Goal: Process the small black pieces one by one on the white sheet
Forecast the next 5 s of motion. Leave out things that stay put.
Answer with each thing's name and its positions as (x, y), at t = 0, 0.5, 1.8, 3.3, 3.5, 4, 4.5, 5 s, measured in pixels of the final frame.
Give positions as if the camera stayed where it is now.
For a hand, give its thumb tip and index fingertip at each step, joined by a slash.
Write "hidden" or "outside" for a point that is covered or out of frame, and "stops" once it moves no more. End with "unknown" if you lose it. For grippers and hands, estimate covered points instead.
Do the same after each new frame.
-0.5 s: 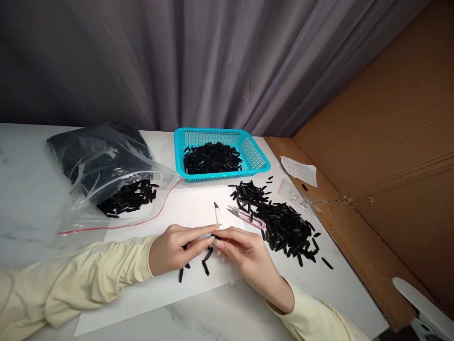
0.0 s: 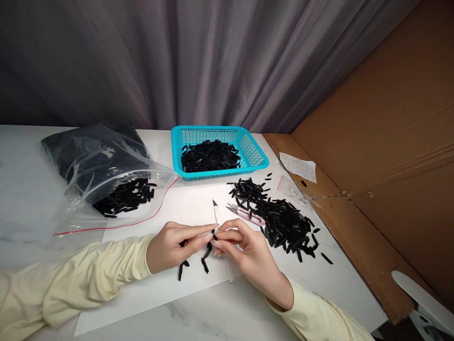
small black piece: (214, 234) (215, 234) (216, 233) (210, 218) (205, 208) stops
white-handled craft knife: (222, 239) (222, 239) (222, 239) (222, 239) (222, 239) (216, 244) (252, 212) (320, 222)
left hand: (205, 236)/(217, 226) (207, 234)/(217, 231) (207, 235)/(221, 228) (212, 210)/(210, 227) (207, 199)/(210, 214) stops
right hand: (215, 241)/(221, 235) (216, 239)/(225, 232) (219, 238)/(224, 225) (220, 219)/(215, 205) (225, 217)/(215, 208) (226, 221)/(228, 225) (225, 223)/(228, 232) (233, 219)/(233, 224)

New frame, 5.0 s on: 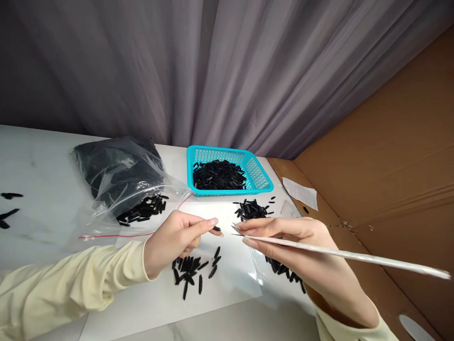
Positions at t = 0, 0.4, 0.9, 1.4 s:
white-handled craft knife: (326, 251) (303, 257) stops
left hand: (220, 218)/(221, 235) (219, 217)/(217, 240) (219, 216)/(213, 244) (217, 216)/(215, 239)
right hand: (248, 240)/(247, 245) (228, 235)/(239, 249) stops

